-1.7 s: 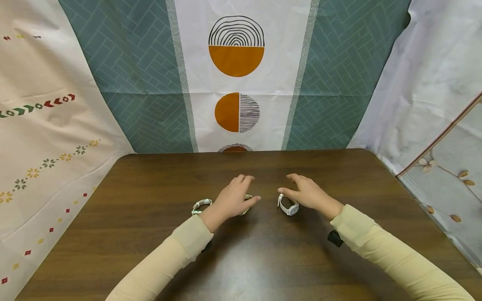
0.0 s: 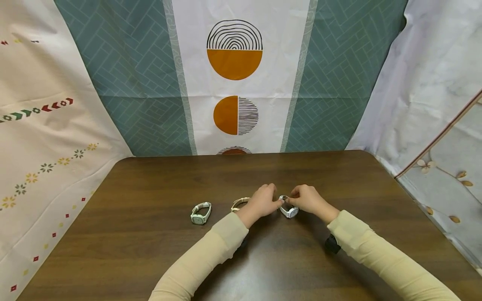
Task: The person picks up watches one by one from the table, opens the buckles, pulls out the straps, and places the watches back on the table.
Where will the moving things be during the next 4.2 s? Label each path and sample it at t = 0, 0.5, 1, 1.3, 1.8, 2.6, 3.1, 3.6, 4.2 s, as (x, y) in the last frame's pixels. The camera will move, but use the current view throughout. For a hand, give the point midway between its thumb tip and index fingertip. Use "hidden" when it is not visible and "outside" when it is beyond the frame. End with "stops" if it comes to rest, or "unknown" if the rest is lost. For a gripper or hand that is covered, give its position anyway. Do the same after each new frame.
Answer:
white wristwatch: (288, 207) (288, 207) (289, 206) (287, 201) (284, 192) (278, 189) (277, 191) stops
left hand: (277, 197) (278, 201) (278, 202) (278, 200) (276, 190) (272, 188) (271, 189) (270, 191) (275, 190)
right hand: (287, 200) (289, 203) (289, 200) (290, 196) (287, 187) (282, 185) (279, 184) stops

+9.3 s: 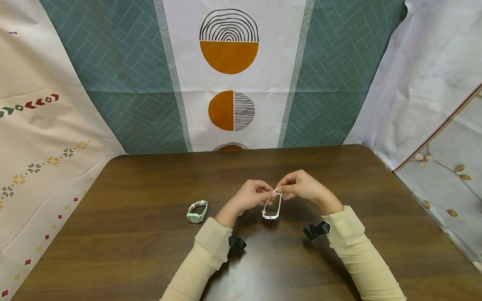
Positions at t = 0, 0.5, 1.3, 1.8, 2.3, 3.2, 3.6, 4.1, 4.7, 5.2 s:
white wristwatch: (272, 206) (270, 202) (270, 203) (269, 202) stops
right hand: (276, 191) (276, 186) (274, 186) (274, 183) (274, 182) (275, 179) stops

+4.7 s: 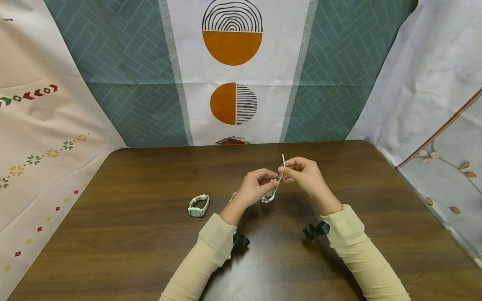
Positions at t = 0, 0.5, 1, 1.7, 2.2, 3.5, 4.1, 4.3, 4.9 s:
left hand: (276, 181) (275, 184) (274, 185) (272, 178) (271, 178) (270, 177) (269, 176) (269, 177) (267, 174)
right hand: (279, 169) (277, 170) (276, 171) (279, 174) (273, 187) stops

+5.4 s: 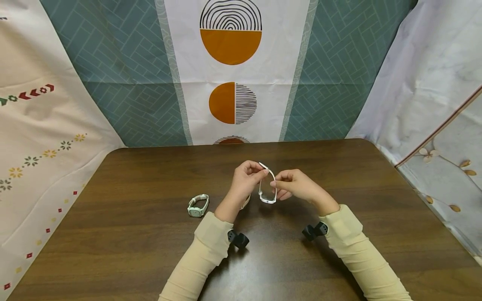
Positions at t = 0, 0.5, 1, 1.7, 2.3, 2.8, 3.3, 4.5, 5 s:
white wristwatch: (267, 187) (267, 187) (269, 187) (270, 191) (283, 190) (288, 188) (290, 187) stops
left hand: (263, 171) (259, 168) (260, 168) (262, 172) (273, 175) (275, 177) (276, 178) (276, 177) (274, 173)
right hand: (271, 186) (271, 186) (273, 186) (275, 187) (286, 185) (289, 188) (292, 189) stops

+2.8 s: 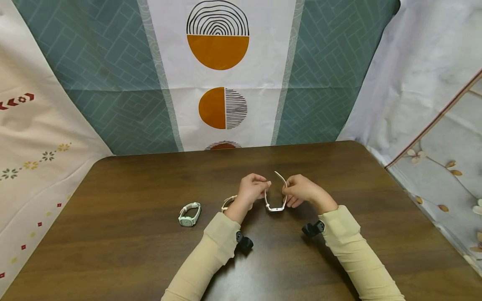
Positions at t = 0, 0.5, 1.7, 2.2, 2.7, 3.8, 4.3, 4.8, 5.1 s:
beige wristwatch: (228, 203) (228, 203) (228, 203) (228, 203) (228, 203) (228, 203) (228, 203) (228, 214) (230, 215)
left hand: (267, 182) (268, 183) (268, 182) (266, 178) (264, 175) (227, 183) (226, 197) (231, 199) (233, 200)
right hand: (281, 193) (284, 194) (284, 195) (285, 191) (284, 185) (252, 187) (242, 196) (238, 201) (236, 201)

